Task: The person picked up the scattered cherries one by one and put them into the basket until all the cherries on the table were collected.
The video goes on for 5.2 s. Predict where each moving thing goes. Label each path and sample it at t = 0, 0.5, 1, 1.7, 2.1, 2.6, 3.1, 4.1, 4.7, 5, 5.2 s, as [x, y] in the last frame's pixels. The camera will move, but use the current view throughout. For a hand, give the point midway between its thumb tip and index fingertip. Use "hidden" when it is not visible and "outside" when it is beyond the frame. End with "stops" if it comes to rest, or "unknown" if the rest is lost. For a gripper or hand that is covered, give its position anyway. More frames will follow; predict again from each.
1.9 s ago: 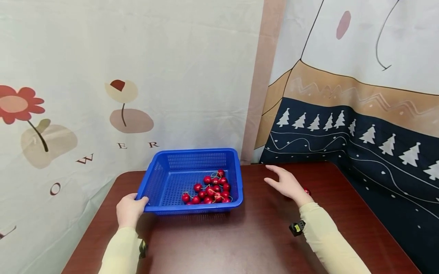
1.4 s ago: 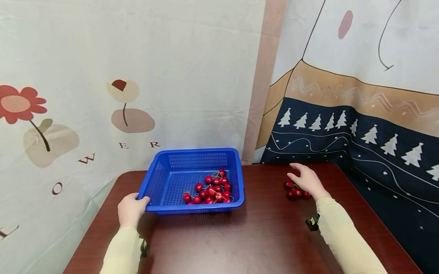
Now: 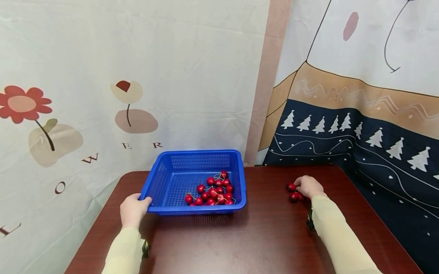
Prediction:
small bunch of red cherries: [297, 193] [299, 195] [298, 192] [300, 191] [300, 193] [303, 197] [304, 199] [302, 201] stops
right hand: [291, 189] [294, 189] [295, 185] [297, 184] [299, 185] [302, 190] [305, 196] [293, 196] [292, 200] [295, 198] [297, 195]

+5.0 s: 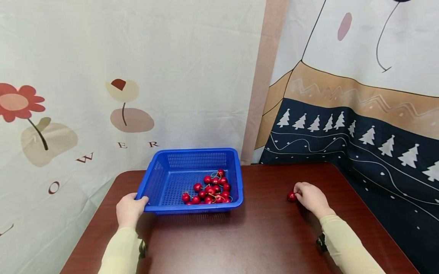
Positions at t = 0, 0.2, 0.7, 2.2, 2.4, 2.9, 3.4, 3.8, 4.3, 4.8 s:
small bunch of red cherries: [296, 197] [296, 197] [297, 196] [293, 195] [292, 195] [292, 195] [293, 195] [280, 181] [243, 166] [222, 179]
right hand: [291, 195] [293, 192] [295, 189] [290, 187] [289, 189] [287, 192] [289, 188] [276, 176] [239, 160] [218, 172]

